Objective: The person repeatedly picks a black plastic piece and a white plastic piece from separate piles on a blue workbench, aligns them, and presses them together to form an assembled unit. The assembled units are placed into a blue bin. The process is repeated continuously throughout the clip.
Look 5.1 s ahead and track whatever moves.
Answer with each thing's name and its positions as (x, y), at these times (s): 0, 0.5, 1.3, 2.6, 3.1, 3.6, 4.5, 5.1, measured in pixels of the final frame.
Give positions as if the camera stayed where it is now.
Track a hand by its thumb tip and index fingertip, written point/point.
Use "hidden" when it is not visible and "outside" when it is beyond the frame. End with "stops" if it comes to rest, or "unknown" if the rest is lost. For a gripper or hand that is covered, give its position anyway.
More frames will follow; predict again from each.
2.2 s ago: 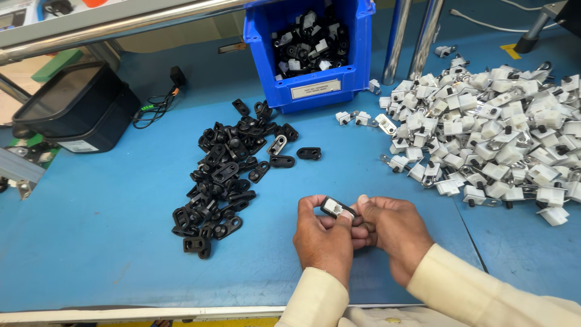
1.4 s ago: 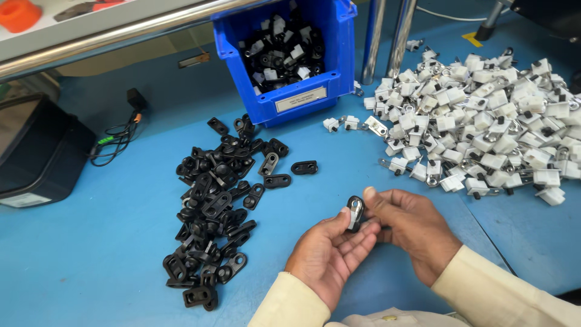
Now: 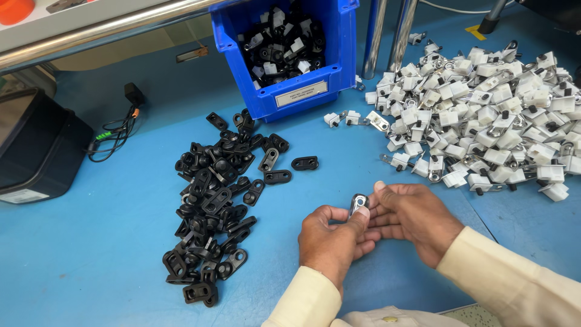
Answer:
black and white plastic assembly: (360, 205) (363, 213) (364, 211) (284, 49) hidden hidden hidden hidden
black oval plastic piece: (305, 163) (305, 163) (305, 163) (305, 163) (316, 192) (321, 224) (354, 220) (359, 226)
white plastic piece with metal tab: (332, 119) (332, 119) (332, 119) (332, 119) (332, 119) (338, 123) (364, 191) (358, 213)
left hand: (363, 211)/(357, 219) (368, 218)/(357, 222) (365, 209)/(359, 219) (315, 227)/(316, 223) (314, 197)/(307, 180) (328, 229)/(315, 219) (348, 211)/(335, 213) (351, 220)/(340, 226)
right hand: (375, 185)/(370, 208) (373, 188)/(368, 204) (372, 209)/(363, 198) (344, 99)/(341, 78) (331, 194)/(321, 184) (338, 133)/(337, 119) (368, 195)/(366, 180) (361, 219)/(360, 197)

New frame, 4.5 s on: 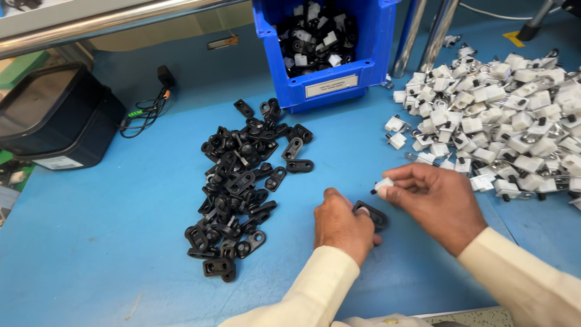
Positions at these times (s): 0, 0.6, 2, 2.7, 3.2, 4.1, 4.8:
black oval plastic piece: (371, 215) (375, 222) (364, 218) (368, 223) (365, 220) (360, 216) (376, 219)
white plastic piece with metal tab: (384, 187) (378, 208) (368, 210) (366, 205) (367, 206) (363, 207) (372, 211)
left hand: (364, 207)/(351, 208) (366, 217)/(355, 221) (375, 223)/(355, 232) (356, 212)/(357, 225) (370, 216)/(361, 232) (370, 219)/(365, 231) (377, 220)/(366, 203)
right hand: (386, 194)/(385, 179) (377, 216)/(377, 195) (368, 214)/(359, 198) (361, 210)/(354, 197) (362, 205)/(362, 204) (355, 202)/(363, 208) (375, 197)/(382, 222)

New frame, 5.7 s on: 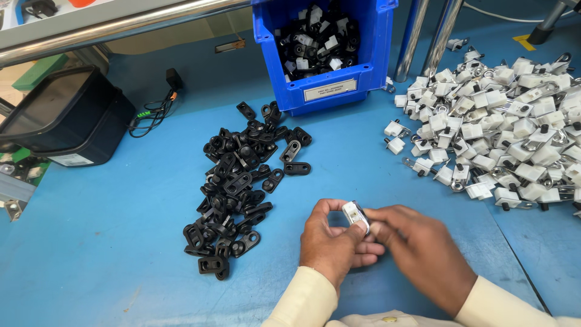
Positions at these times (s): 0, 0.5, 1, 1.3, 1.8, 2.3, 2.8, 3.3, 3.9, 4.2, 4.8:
black oval plastic piece: (360, 216) (364, 213) (365, 209) (362, 211) (356, 210) (370, 214) (376, 208) (369, 215) (366, 224) (376, 221) (379, 221)
white plastic piece with metal tab: (354, 215) (363, 212) (361, 210) (357, 209) (352, 209) (368, 211) (374, 205) (374, 213) (371, 223) (379, 220) (378, 217)
left hand: (360, 224)/(352, 209) (368, 223)/(360, 205) (370, 221)/(358, 203) (365, 217)/(353, 204) (364, 217)/(348, 207) (358, 209)/(367, 216) (371, 209)/(375, 218) (377, 215)/(370, 219) (381, 225)/(368, 227) (379, 221)/(369, 227) (374, 214)/(373, 225)
right hand: (375, 224)/(369, 218) (373, 206)/(371, 220) (375, 210)/(371, 228) (379, 204)/(371, 228) (376, 211)/(370, 225) (386, 188)/(379, 203) (385, 204)/(378, 217) (387, 207)/(381, 215) (380, 204)/(382, 218) (389, 207)/(382, 218) (388, 226)/(374, 208)

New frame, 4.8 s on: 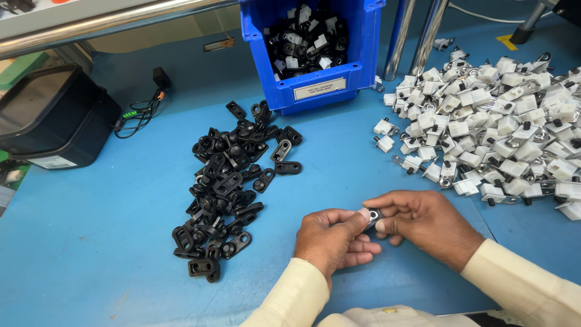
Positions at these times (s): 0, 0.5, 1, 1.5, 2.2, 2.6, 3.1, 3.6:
black oval plastic piece: (281, 151) (281, 151) (281, 151) (281, 151) (315, 185) (349, 228) (364, 220) (366, 219)
white plastic piece with metal tab: (385, 144) (385, 144) (385, 144) (394, 143) (366, 162) (365, 168) (369, 180) (370, 204)
left hand: (365, 213)/(364, 223) (368, 225)/(355, 208) (354, 230)/(342, 210) (278, 168)/(279, 164) (313, 191)/(315, 182) (345, 224)/(342, 219) (355, 215)/(352, 211) (357, 220)/(346, 230)
right hand: (378, 224)/(365, 206) (382, 217)/(371, 203) (374, 207)/(365, 201) (402, 140)/(398, 131) (367, 166)/(363, 154) (364, 174)/(368, 155) (370, 185)/(373, 170) (369, 213)/(372, 195)

